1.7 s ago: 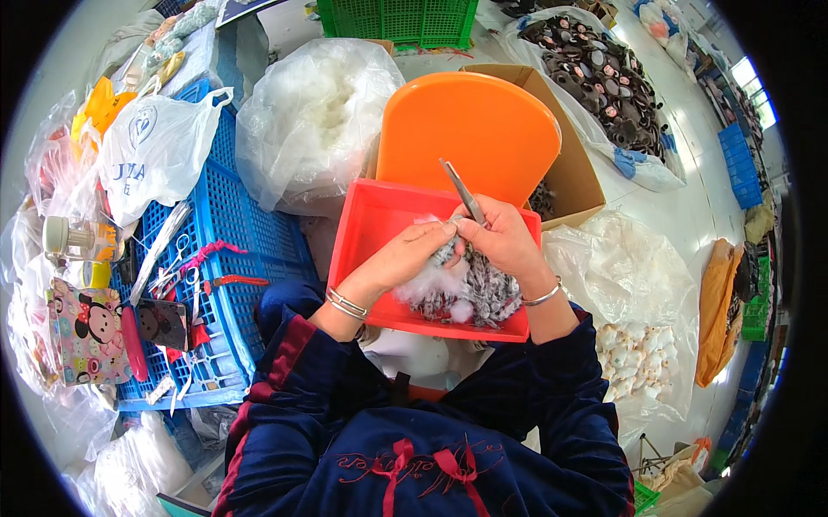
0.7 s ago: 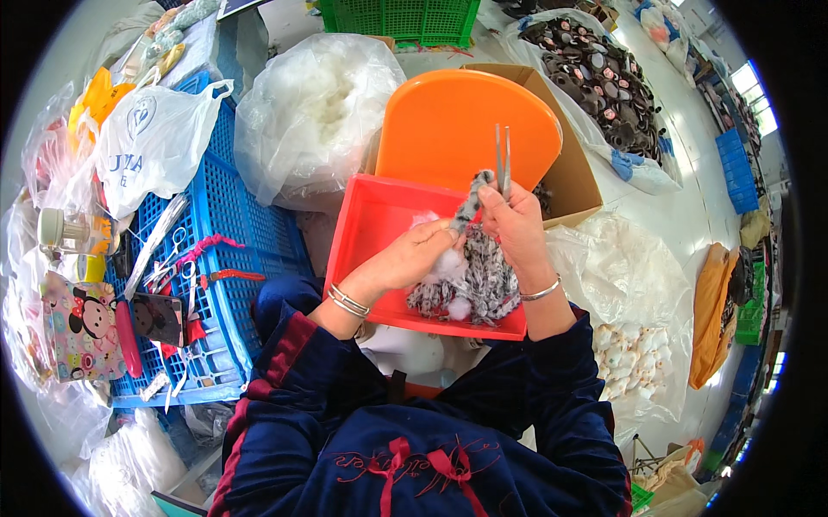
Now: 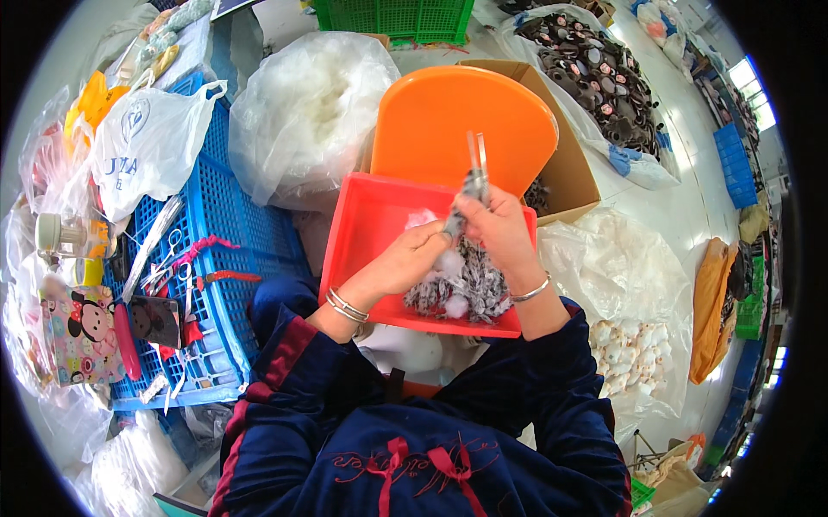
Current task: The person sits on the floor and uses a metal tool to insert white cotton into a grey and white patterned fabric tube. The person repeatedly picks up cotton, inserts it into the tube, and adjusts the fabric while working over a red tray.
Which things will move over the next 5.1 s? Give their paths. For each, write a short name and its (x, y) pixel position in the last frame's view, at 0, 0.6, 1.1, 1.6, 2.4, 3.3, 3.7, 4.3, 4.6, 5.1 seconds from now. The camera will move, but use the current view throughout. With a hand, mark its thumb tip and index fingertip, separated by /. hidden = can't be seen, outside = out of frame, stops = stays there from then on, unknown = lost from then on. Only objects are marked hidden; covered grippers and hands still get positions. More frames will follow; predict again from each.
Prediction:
metal tweezers: (479, 168) (505, 166) (503, 171) (477, 182) (455, 202) (454, 220) (466, 205) (446, 209) (449, 208) (462, 211)
grey and white patterned fabric tube: (464, 204) (472, 204) (457, 209) (451, 205) (414, 194) (421, 211) (416, 206) (408, 221) stops
left hand: (446, 235)/(451, 250) (459, 235)/(454, 220) (427, 220)/(425, 215) (433, 208)/(439, 196) (418, 197)/(428, 181) (418, 202)/(428, 198) (409, 193)/(419, 197) (396, 185)/(412, 194) (400, 184)/(412, 196) (413, 193)/(423, 212)
right hand: (461, 197)/(461, 202) (483, 185)/(486, 195) (482, 188)/(484, 198) (461, 201)/(456, 209) (471, 214)/(474, 211) (462, 229)/(467, 231) (475, 219)/(479, 216) (462, 225)/(467, 217) (464, 221)/(469, 216) (474, 222)/(480, 220)

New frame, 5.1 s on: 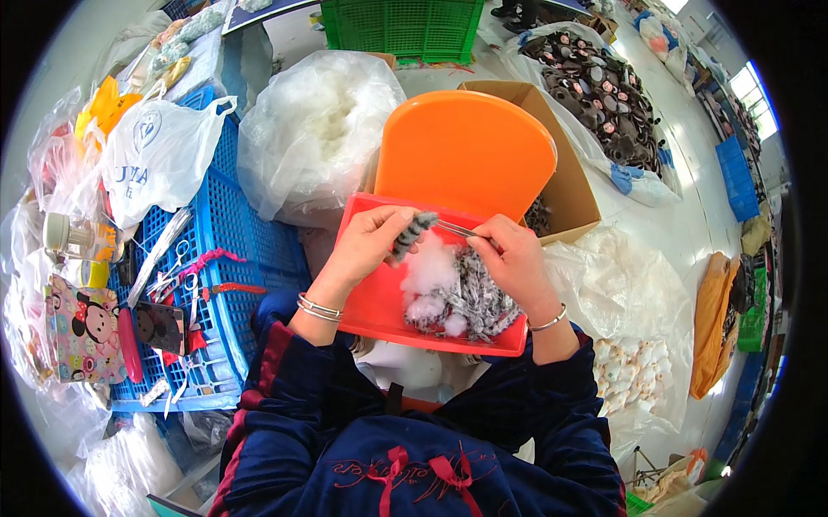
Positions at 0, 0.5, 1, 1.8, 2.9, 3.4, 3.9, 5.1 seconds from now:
metal tweezers: (462, 231) (501, 198) (445, 242) (621, 180) hidden hidden hidden hidden
grey and white patterned fabric tube: (410, 237) (422, 241) (445, 256) (587, 166) hidden hidden hidden hidden
left hand: (415, 214)/(424, 232) (425, 230)/(424, 253) (439, 243)/(434, 269) (435, 245)/(437, 260) (359, 332)/(370, 332) (362, 326)/(372, 326) (364, 332)/(375, 332) (367, 336)/(379, 335)
right hand: (473, 243)/(480, 241) (488, 224)/(490, 224) (450, 260)/(452, 253) (606, 182)/(611, 181) (518, 507)/(513, 501) outside outside outside

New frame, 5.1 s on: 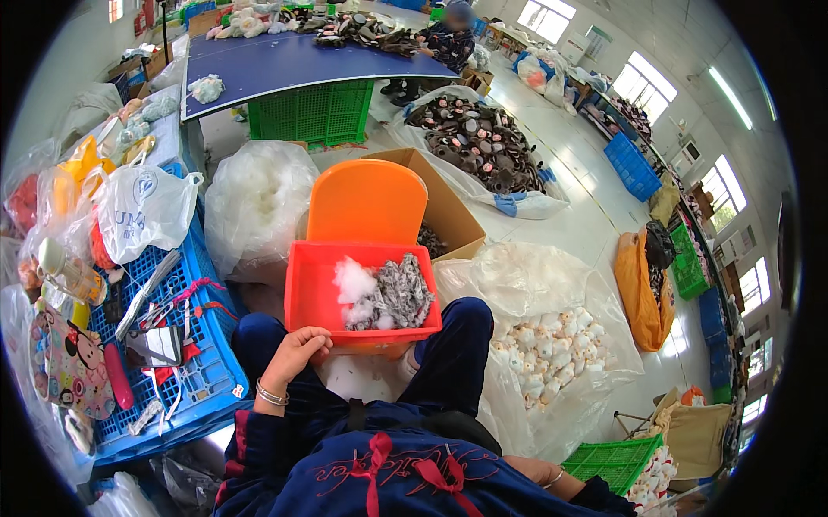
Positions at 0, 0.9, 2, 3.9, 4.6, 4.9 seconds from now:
metal tweezers: hidden (438, 271) (362, 247) (399, 242) (370, 247) (369, 248)
grey and white patterned fabric tube: hidden hidden hidden (372, 260) (335, 223) (333, 221)
left hand: (323, 338)/(331, 337) (332, 299)/(339, 303) (359, 279)/(359, 277) (354, 264)/(353, 257) (342, 236)/(351, 239) (342, 234)/(349, 237)
right hand: (495, 489)/(480, 482) (450, 270)/(441, 285) (367, 252)/(370, 258) (389, 252)/(383, 249) (376, 252)/(372, 243) (379, 253)/(384, 252)

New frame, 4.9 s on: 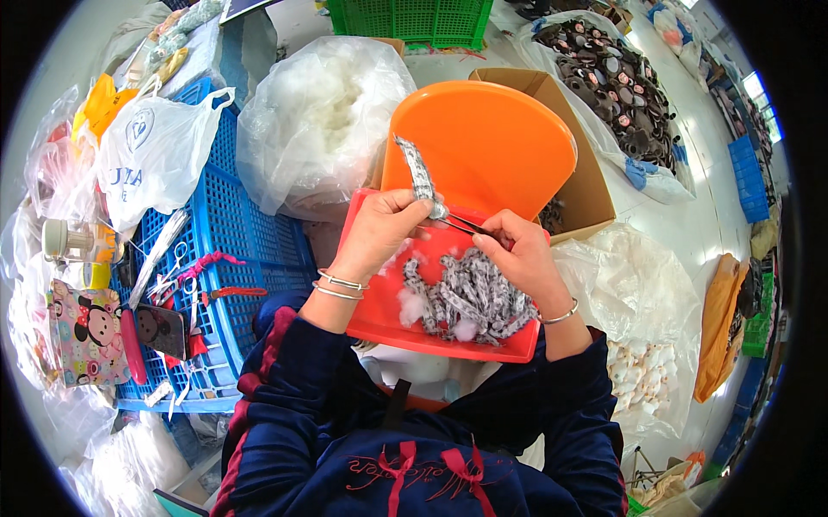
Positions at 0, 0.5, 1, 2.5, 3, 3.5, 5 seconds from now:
metal tweezers: (468, 227) (469, 227) (470, 227) (453, 227) (456, 227) (443, 298) (446, 249)
grey and white patterned fabric tube: (419, 176) (417, 174) (415, 179) (411, 174) (416, 182) (363, 153) (381, 186)
small tuft of white cotton: (411, 306) (411, 306) (411, 306) (411, 306) (411, 306) (411, 306) (422, 261)
left hand: (429, 201)/(441, 204) (428, 201)/(440, 207) (428, 210)/(434, 212) (442, 209)/(456, 218) (448, 208)/(441, 230) (391, 171)/(398, 179) (380, 183)/(400, 195)
right hand: (482, 239)/(489, 238) (483, 237)/(487, 237) (484, 237)/(491, 237) (459, 238)/(459, 242) (462, 239)/(465, 241) (448, 297)/(454, 291) (424, 266)/(425, 264)

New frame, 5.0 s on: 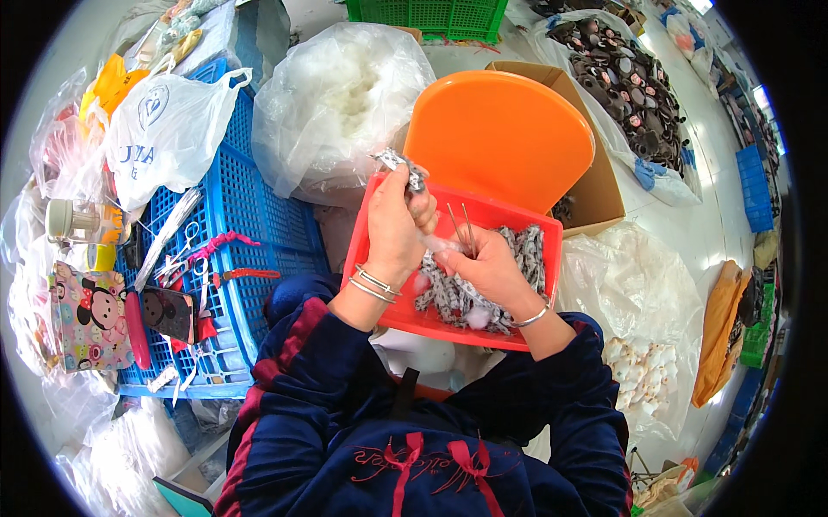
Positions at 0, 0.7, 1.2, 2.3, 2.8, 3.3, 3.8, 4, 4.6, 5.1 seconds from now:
metal tweezers: (464, 235) (460, 222) (482, 214) (478, 219) (483, 226) (491, 225) (486, 214) (489, 216) (499, 228) (504, 223)
grey and white patterned fabric tube: (402, 169) (407, 171) (420, 170) (438, 178) (414, 161) (440, 183) (417, 167) (419, 167) (441, 182) (455, 208)
small tuft of white cotton: (439, 247) (434, 224) (466, 210) (476, 225) (450, 220) (473, 241) (455, 222) (465, 220) (476, 221) (486, 238)
left hand: (402, 167)/(422, 180) (407, 169)/(423, 175) (432, 173)/(443, 192) (466, 203)/(473, 212) (437, 184)/(449, 187) (459, 207)/(469, 213) (443, 187)/(452, 191) (444, 186)/(455, 193) (459, 203)/(461, 214) (464, 210)/(468, 214)
right hand: (442, 252)/(443, 250) (471, 236)/(476, 227) (496, 226)/(500, 225) (488, 232)/(492, 230) (495, 238)/(494, 238) (491, 234)/(494, 234) (503, 229)/(506, 226) (500, 229)/(503, 225) (491, 229)/(492, 228) (489, 238)/(487, 234)

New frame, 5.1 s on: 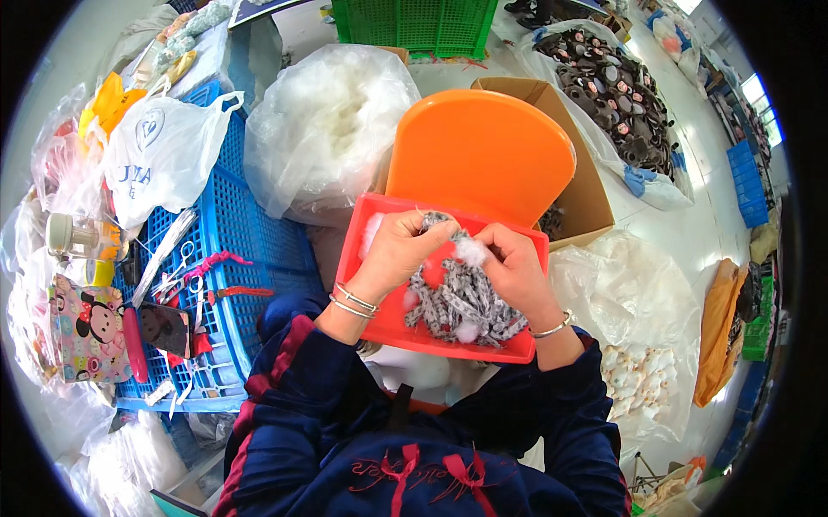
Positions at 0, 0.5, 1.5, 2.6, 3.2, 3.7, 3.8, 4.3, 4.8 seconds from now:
metal tweezers: (489, 236) (494, 232) (563, 180) (553, 192) (437, 269) (436, 268) (443, 263) (486, 240) (485, 219)
grey and white patterned fabric tube: (440, 224) (438, 216) (502, 230) hidden hidden hidden hidden hidden hidden
grey and white patterned fabric tube: hidden hidden (415, 280) (415, 280) (415, 280) (415, 280) (417, 271) (447, 234) (438, 255)
left hand: (448, 225)/(453, 229) (446, 220)/(454, 223) (476, 256)/(480, 283) (425, 201)/(435, 203) (407, 181)/(417, 183) (410, 185)/(419, 189) (410, 183)/(418, 187) (453, 246)/(450, 251) (451, 252)/(448, 264)
right hand: (474, 251)/(473, 247) (502, 242)/(503, 244) (538, 194)/(534, 202) (559, 211)/(554, 214) (445, 272)/(454, 270) (446, 272)/(453, 271) (459, 268)/(466, 267) (499, 248)/(504, 254) (475, 240)/(469, 239)

